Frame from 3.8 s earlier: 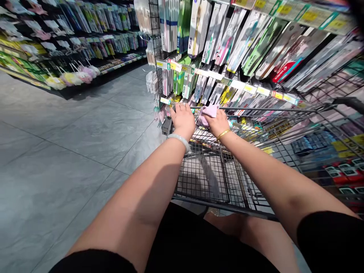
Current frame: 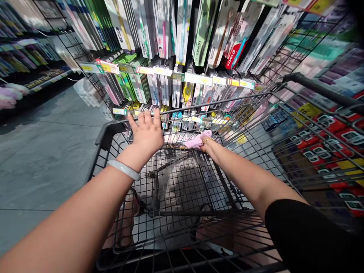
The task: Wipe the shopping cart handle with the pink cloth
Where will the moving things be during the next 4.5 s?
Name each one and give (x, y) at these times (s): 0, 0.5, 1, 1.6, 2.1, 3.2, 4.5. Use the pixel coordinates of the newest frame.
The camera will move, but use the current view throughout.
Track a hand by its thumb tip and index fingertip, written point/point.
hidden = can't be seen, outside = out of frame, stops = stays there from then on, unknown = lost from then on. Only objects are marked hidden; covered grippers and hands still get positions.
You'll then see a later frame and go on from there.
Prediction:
pink cloth: hidden hidden (168, 145) (163, 114) (158, 121) outside (175, 270)
black wire shopping cart: (199, 182) (201, 176) (195, 181) (188, 184) (198, 183) (240, 218) (260, 261)
left hand: (161, 133)/(155, 109) (158, 130)/(155, 109) (154, 123)/(157, 112) (168, 122)/(168, 96) (154, 121)/(158, 112) outside outside/(168, 268)

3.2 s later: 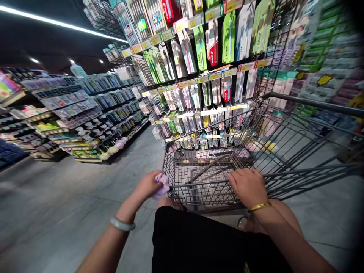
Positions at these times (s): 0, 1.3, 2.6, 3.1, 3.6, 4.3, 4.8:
pink cloth: (162, 185) (194, 174) (196, 165) (182, 171) (198, 174) (230, 178) (233, 181)
black wire shopping cart: (219, 163) (218, 166) (215, 162) (202, 165) (197, 167) (194, 174) (192, 166)
left hand: (161, 183)/(165, 178) (195, 175)/(192, 176) (196, 163)/(194, 166) (183, 166)/(182, 170) (206, 173)/(203, 174) (211, 166)/(229, 159) (208, 172)/(204, 178)
right hand: (229, 175)/(232, 179) (219, 174)/(224, 176) (219, 169)/(222, 170) (211, 176)/(210, 170) (215, 176)/(221, 180) (229, 181)/(231, 162) (217, 180)/(216, 173)

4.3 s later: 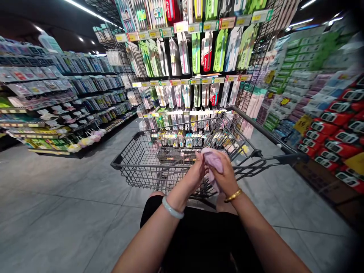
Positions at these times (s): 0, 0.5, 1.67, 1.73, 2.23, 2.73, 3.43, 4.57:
pink cloth: (212, 162) (214, 168) (245, 167) (248, 165) (242, 174) (265, 160) (248, 171) hidden
black wire shopping cart: (182, 159) (179, 156) (180, 157) (178, 155) (178, 156) (172, 155) (167, 157) (167, 157)
left hand: (198, 151)/(212, 149) (193, 161)/(189, 168) (184, 159)/(180, 169) (184, 159)/(179, 168) (175, 163)/(170, 173) (201, 163)/(204, 160) (213, 182)/(213, 162) (213, 184)/(215, 164)
right hand: (211, 166)/(214, 150) (201, 167)/(200, 161) (248, 175)/(239, 170) (255, 174)/(244, 167) (247, 181)/(237, 175) (269, 169)/(264, 154) (248, 171)/(243, 168) unknown

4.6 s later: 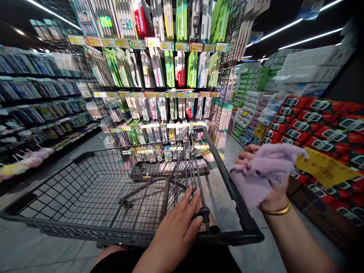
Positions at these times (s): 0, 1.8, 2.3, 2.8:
pink cloth: hidden (183, 173) (188, 152) (188, 142)
black wire shopping cart: (139, 193) (134, 204) (134, 205) (133, 208)
left hand: (199, 221)/(199, 193) (202, 226)/(202, 204) (200, 227)/(198, 208) (197, 217)/(198, 213)

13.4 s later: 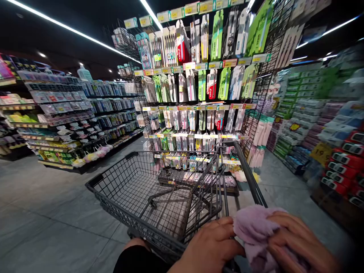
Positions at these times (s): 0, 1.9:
left hand: outside/(250, 260) (274, 250)/(267, 211)
right hand: (272, 249)/(268, 246) (288, 267)/(277, 204)

